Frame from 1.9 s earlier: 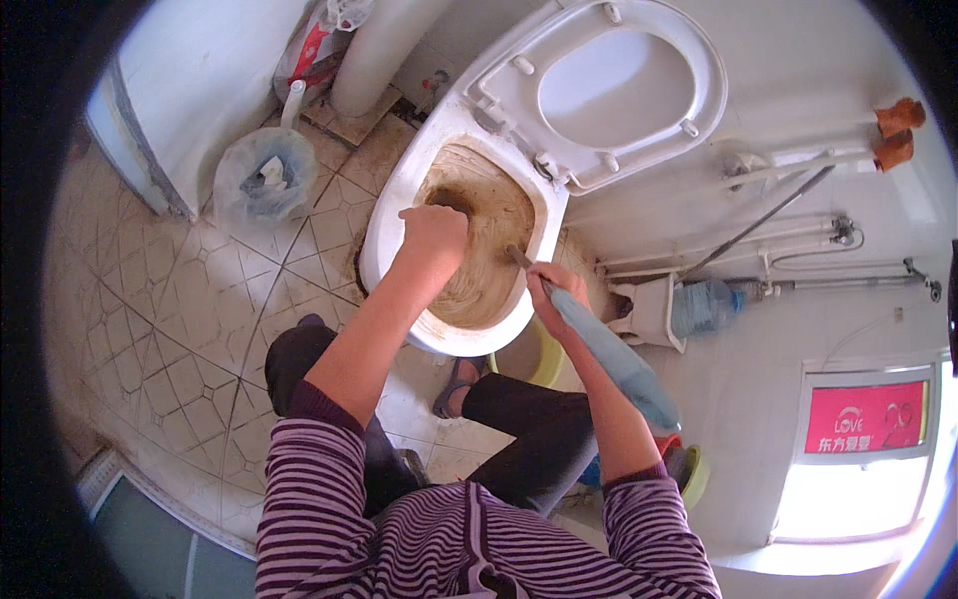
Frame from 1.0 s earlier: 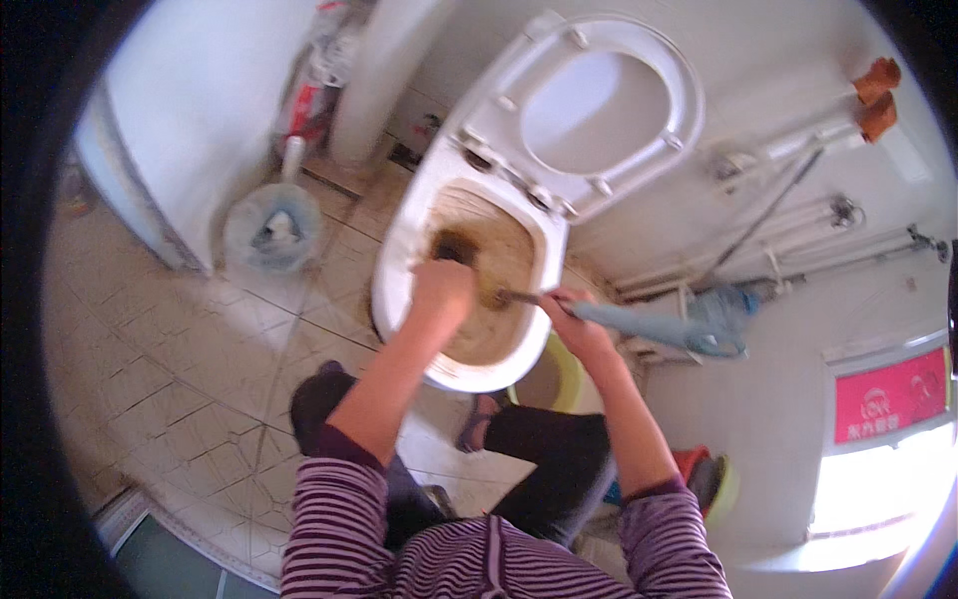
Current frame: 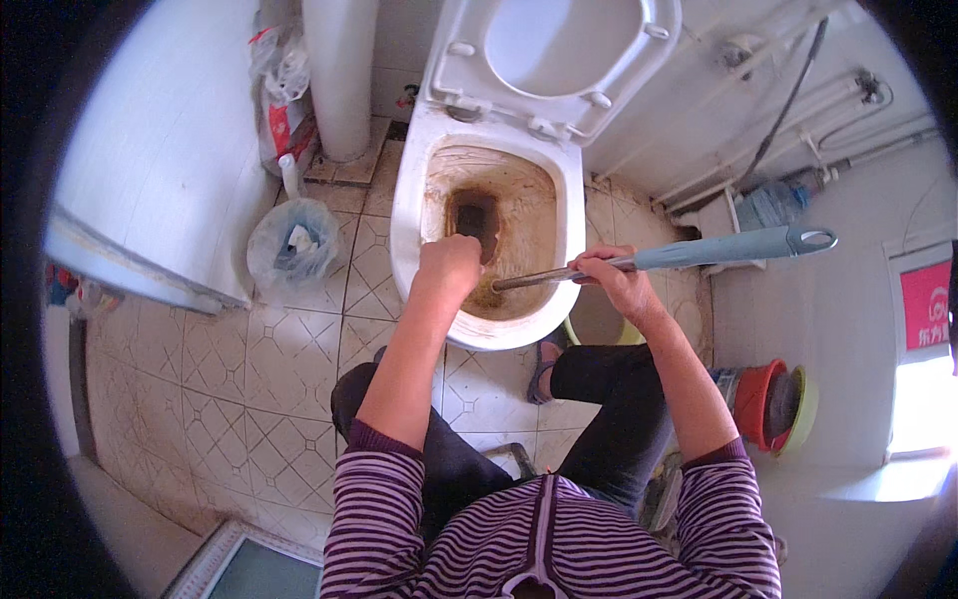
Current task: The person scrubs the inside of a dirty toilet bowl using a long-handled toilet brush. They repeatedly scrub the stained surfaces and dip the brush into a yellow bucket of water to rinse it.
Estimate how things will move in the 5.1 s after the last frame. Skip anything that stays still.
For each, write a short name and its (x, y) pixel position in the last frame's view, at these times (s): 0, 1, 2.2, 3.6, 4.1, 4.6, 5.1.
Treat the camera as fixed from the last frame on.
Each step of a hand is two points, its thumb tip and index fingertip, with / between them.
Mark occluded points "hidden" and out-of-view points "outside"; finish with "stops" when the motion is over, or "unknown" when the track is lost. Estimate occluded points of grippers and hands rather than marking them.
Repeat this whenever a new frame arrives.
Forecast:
long toilet brush with blue handle: (635, 262) (637, 262) (600, 290) (580, 315) (583, 303) (598, 316) (631, 311)
left hand: (482, 272)/(466, 260) (478, 269)/(462, 249) (442, 249)/(421, 225) (440, 245)/(427, 229) (508, 287)/(509, 277) (526, 300)/(528, 300) (546, 305)/(548, 299)
right hand: (583, 263)/(577, 269) (582, 268)/(578, 265) (562, 281)/(549, 278) (541, 296)/(532, 291) (545, 285)/(537, 280) (559, 302)/(549, 299) (578, 301)/(565, 299)

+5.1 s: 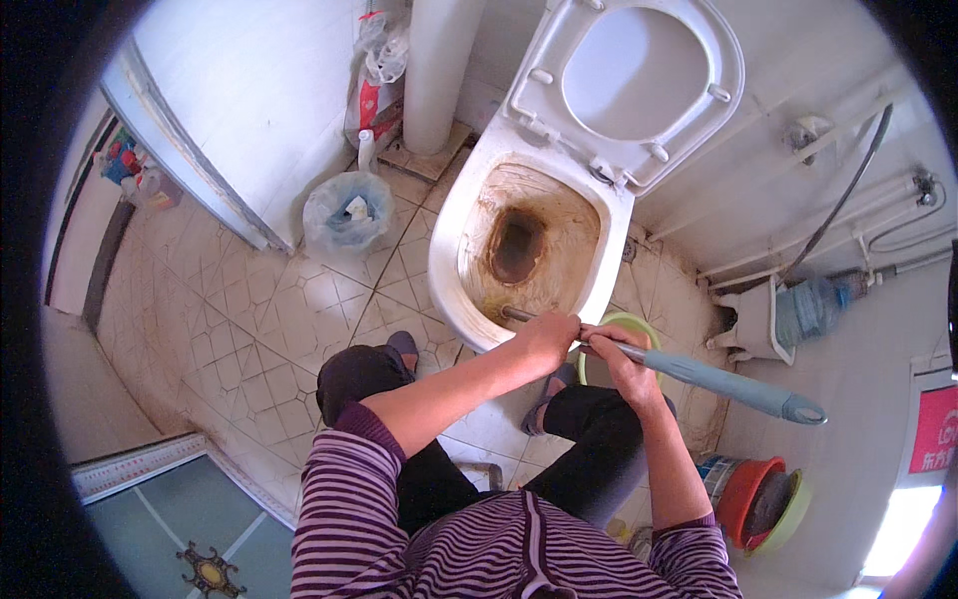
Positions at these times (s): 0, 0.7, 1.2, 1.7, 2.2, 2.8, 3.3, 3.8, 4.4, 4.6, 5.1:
long toilet brush with blue handle: (641, 355) (645, 279) (593, 224) (556, 249) (601, 232) (603, 294) (616, 297) (598, 354) (597, 338) (588, 358) (604, 332)
left hand: (564, 330)/(568, 326) (573, 306)/(572, 295) (586, 269)/(582, 262) (581, 284)/(585, 265) (576, 285)/(580, 273) (553, 301)/(555, 281) (533, 273)/(530, 272) (527, 272)/(521, 261) (518, 271)/(511, 259) (516, 270)/(509, 258) (529, 266)/(531, 256)
right hand: (592, 331)/(581, 327) (591, 281)/(582, 288) (561, 247)/(569, 247) (547, 263)/(558, 246) (564, 258)/(566, 265) (566, 285)/(567, 285) (574, 286)/(575, 284) (569, 320)/(568, 316) (568, 318)/(574, 325) (563, 319)/(568, 325) (581, 307)/(573, 303)

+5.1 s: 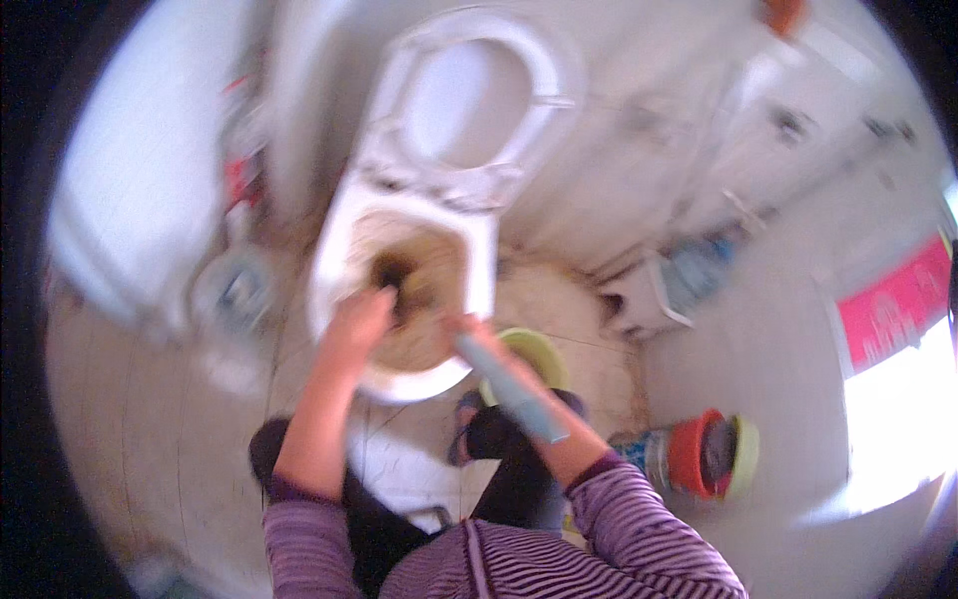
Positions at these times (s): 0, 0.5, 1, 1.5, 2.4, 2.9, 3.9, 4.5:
long toilet brush with blue handle: (474, 352) (478, 388) (481, 372) (495, 367) (506, 345) (490, 345) (498, 357) (422, 351)
left hand: (385, 314)/(384, 303) (374, 324)/(371, 307) (372, 330)/(364, 311) (366, 331)/(359, 312) (357, 329)/(347, 304) (364, 324)/(357, 295) (328, 311)/(319, 279) (340, 319)/(331, 290)
right hand: (445, 336)/(437, 335) (435, 364)/(429, 361) (437, 361)/(435, 358) (449, 364)/(444, 358) (455, 347)/(446, 347) (447, 343)/(440, 343) (454, 353)/(441, 353) (389, 321)/(386, 313)

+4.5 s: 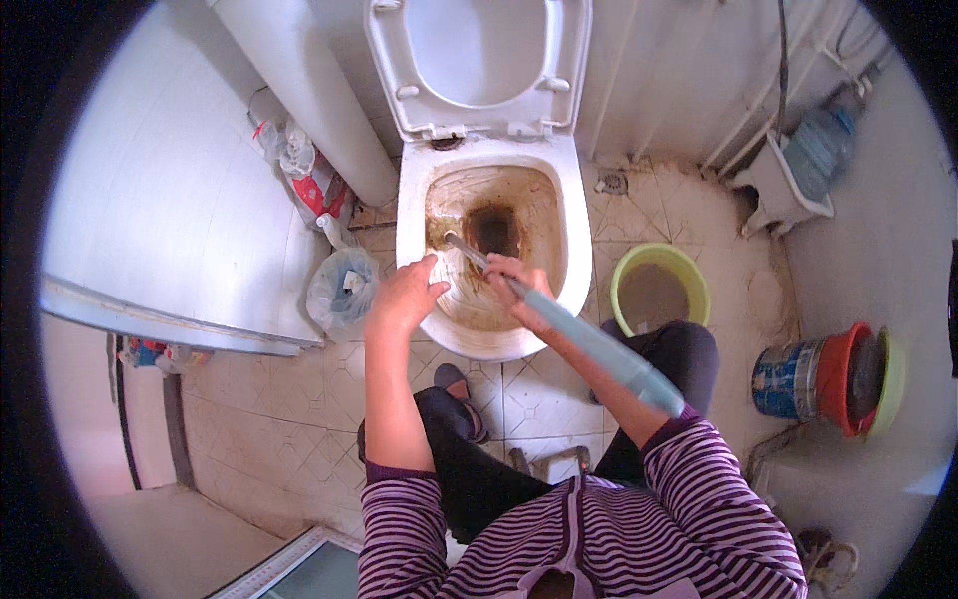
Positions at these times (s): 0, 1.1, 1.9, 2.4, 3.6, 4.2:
long toilet brush with blue handle: (536, 301) (581, 230) (612, 236) (615, 240) (570, 327) (540, 293)
left hand: (442, 287)/(430, 259) (477, 283)/(472, 279) (472, 282)/(474, 283) (476, 282)/(475, 282) (554, 241)/(569, 254) (509, 209)/(522, 221)
right hand: (494, 278)/(490, 269) (543, 218)/(530, 215) (563, 239)/(551, 227) (570, 241)/(559, 235) (551, 304)/(538, 285) (526, 274)/(517, 253)

